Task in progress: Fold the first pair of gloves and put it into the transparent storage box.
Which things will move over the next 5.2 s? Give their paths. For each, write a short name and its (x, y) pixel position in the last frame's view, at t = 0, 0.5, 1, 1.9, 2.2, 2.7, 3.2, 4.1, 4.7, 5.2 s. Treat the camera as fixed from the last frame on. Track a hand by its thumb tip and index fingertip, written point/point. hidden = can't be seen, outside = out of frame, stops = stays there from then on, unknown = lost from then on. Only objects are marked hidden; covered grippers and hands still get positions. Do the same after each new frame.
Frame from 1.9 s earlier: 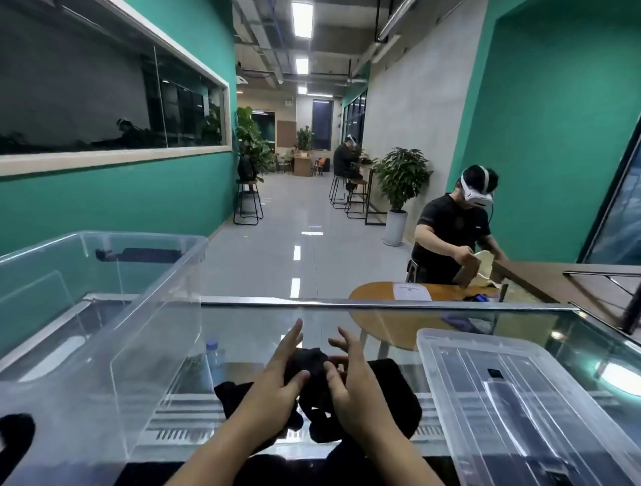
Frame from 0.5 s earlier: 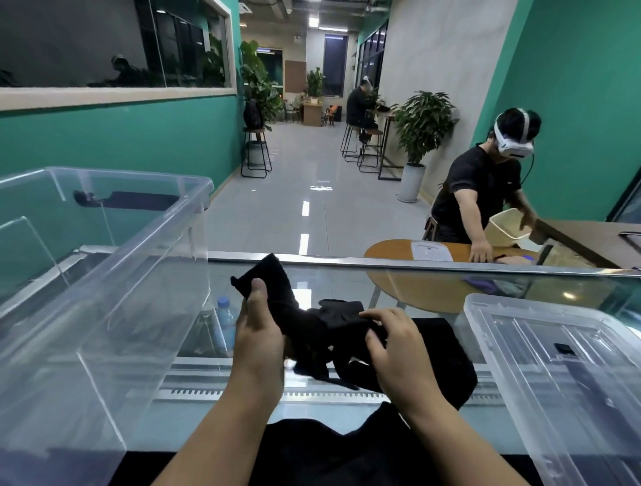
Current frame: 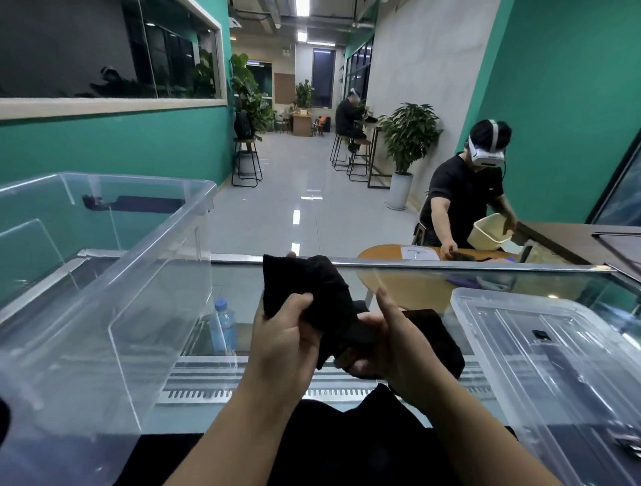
pair of black gloves: (312, 301) (337, 312) (305, 347) (282, 332) (298, 336) (304, 335) (308, 356) (307, 339) (311, 366) (316, 386)
left hand: (313, 290)/(315, 261) (263, 282)/(319, 290) (302, 320)/(321, 332) (268, 307)/(292, 298) (278, 303)/(310, 298) (287, 310)/(315, 299) (294, 299)/(327, 304) (303, 323)/(327, 326) (277, 338)/(282, 337) (324, 354)/(310, 323)
right hand: (376, 285)/(336, 330) (354, 302)/(351, 270) (355, 330)/(369, 323) (411, 304)/(386, 324) (432, 280)/(414, 276) (385, 261)/(392, 251) (310, 329)/(284, 317) (349, 327)/(345, 336) (338, 352)/(341, 339) (319, 359)/(322, 337)

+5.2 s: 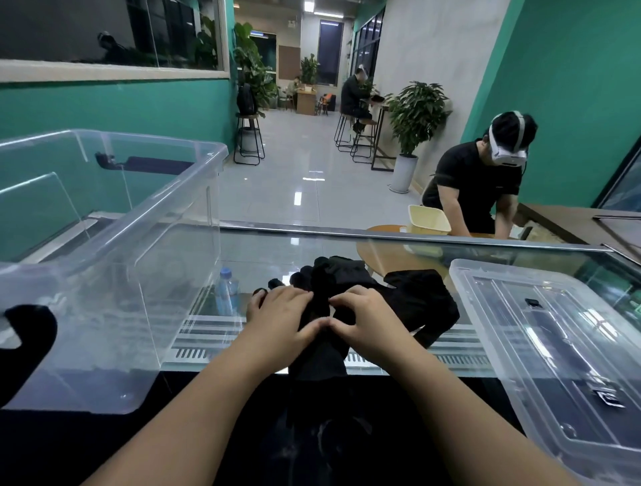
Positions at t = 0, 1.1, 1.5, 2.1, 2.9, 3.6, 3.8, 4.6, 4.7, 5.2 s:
pair of black gloves: (319, 341) (313, 343) (311, 343) (308, 329) (317, 318) (309, 318) (313, 324) stops
left hand: (327, 311)/(314, 285) (318, 307)/(315, 286) (324, 313)/(320, 301) (336, 396)/(337, 342) (326, 342)/(329, 333) (331, 383)/(337, 321) (322, 375)/(319, 345) (305, 320)/(289, 296) (300, 322)/(292, 306) (314, 345)/(314, 297)
right hand: (322, 316)/(325, 298) (347, 302)/(330, 291) (333, 330)/(328, 325) (334, 335)/(362, 348) (342, 339)/(328, 331) (331, 361)/(320, 333) (329, 351)/(327, 341) (322, 319)/(335, 315) (325, 320)/(331, 316) (320, 355)/(316, 311)

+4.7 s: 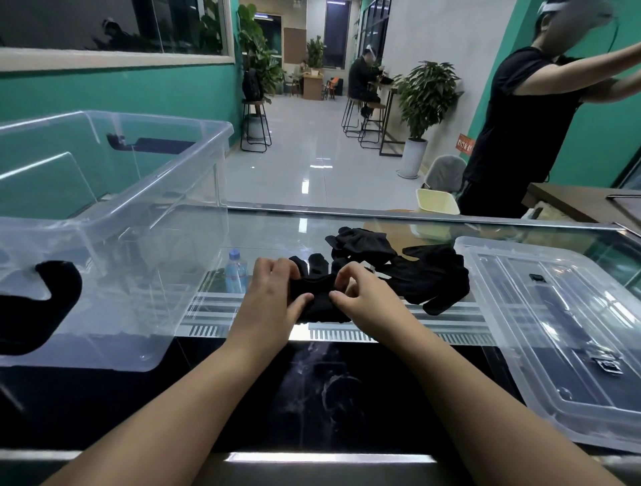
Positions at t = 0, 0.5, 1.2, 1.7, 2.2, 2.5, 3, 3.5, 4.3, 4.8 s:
pair of black gloves: (317, 294) (320, 294) (318, 299) (320, 287) (317, 286) (316, 293) (319, 287) (336, 195) (266, 119) (141, 129)
left hand: (305, 292)/(297, 277) (319, 314)/(319, 269) (316, 325)/(314, 307) (311, 274)/(308, 269) (306, 266)/(297, 275) (306, 283)/(287, 286) (304, 283)/(314, 287) (322, 187)/(332, 185) (250, 123)/(263, 119) (129, 133)/(154, 134)
right hand: (329, 291)/(335, 287) (324, 323)/(321, 284) (331, 319)/(326, 306) (333, 271)/(334, 267) (329, 269)/(336, 274) (327, 277)/(350, 290) (335, 281)/(340, 281) (350, 193)/(336, 197) (286, 119)/(287, 88) (154, 113)/(150, 114)

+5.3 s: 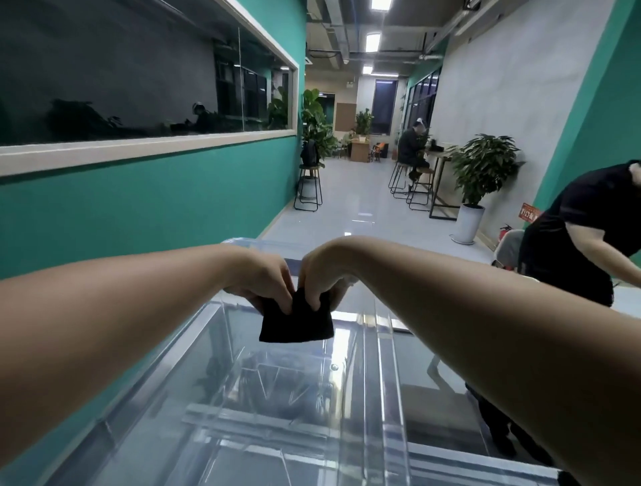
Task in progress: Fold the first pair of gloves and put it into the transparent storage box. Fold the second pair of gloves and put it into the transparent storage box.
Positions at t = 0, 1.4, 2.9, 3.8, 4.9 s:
pair of black gloves: (296, 320) (288, 358) (286, 352) stops
pair of black gloves: (585, 448) (585, 448) (585, 448) (533, 428) (551, 456)
left hand: (285, 311)/(294, 309) (271, 344)/(285, 345) (534, 360)/(511, 347) (549, 431)/(500, 390) (545, 469)/(559, 440)
right hand: (318, 305)/(311, 302) (310, 331)/(304, 336) (599, 371)/(596, 349) (553, 428)/(556, 397) (557, 472)/(546, 411)

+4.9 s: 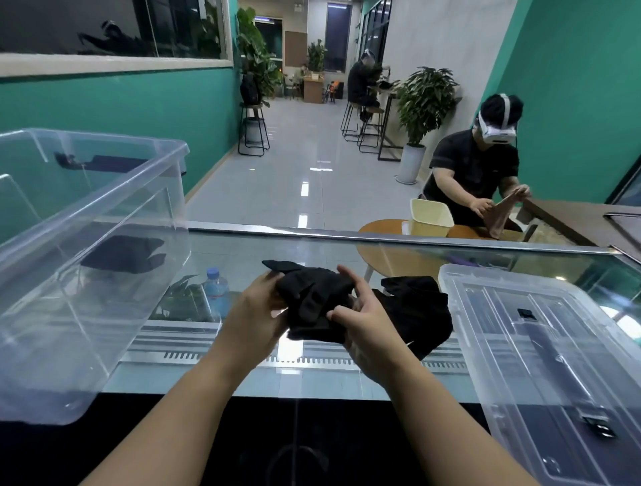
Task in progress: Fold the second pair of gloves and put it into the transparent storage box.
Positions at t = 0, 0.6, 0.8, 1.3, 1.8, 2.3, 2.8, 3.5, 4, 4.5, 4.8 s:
pair of black gloves: (314, 299) (272, 331) (265, 332) (278, 326) (285, 326) (279, 309) (264, 279) (277, 320) (279, 319) stops
left hand: (308, 309)/(317, 284) (240, 334)/(257, 349) (233, 333)/(246, 357) (283, 343)/(295, 312) (299, 324)/(302, 292) (271, 251)/(284, 262) (242, 249)/(262, 248) (265, 276)/(241, 245) (240, 285)/(241, 258) (247, 291)/(256, 282) (265, 321)/(266, 309)
right hand: (325, 313)/(326, 269) (320, 302)/(302, 314) (335, 303)/(334, 290) (334, 292)/(316, 270) (339, 254)/(335, 264) (309, 285)/(301, 277) (309, 257)/(290, 273) (276, 320)/(286, 280) (297, 326)/(294, 296) (278, 348)/(267, 327) (287, 346)/(288, 320)

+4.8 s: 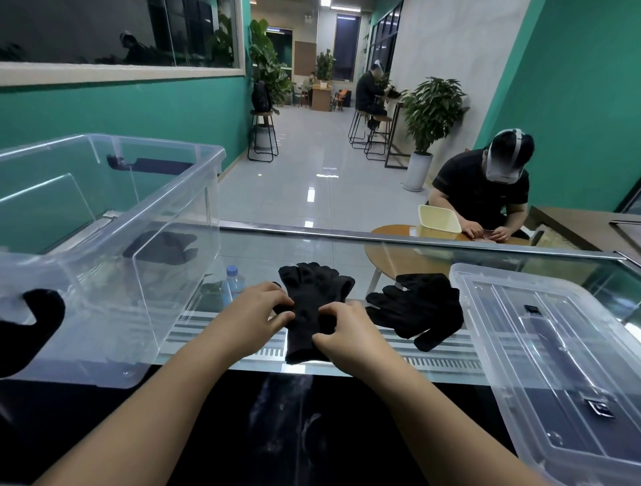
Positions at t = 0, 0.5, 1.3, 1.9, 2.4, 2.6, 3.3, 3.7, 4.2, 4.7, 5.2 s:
pair of black gloves: (311, 309) (316, 313) (319, 315) (317, 316) (313, 312) (314, 306) (318, 315) (323, 307) (325, 303) stops
left hand: (294, 309)/(293, 299) (294, 304)/(288, 278) (286, 282)/(285, 292) (280, 278)/(262, 281) (281, 272)/(275, 278) (303, 292)/(288, 281) (283, 324)/(310, 313) (308, 339)/(315, 309) (322, 335)/(316, 320) (318, 295)/(308, 301) (316, 288)/(306, 292)
right hand: (315, 331)/(314, 309) (324, 313)/(343, 286) (356, 290)/(367, 302) (352, 281)/(357, 277) (300, 312)/(300, 282) (302, 318)/(297, 292) (330, 313)/(309, 305) (330, 346)/(315, 304) (326, 328)/(318, 308) (338, 302)/(339, 310) (339, 291)/(348, 309)

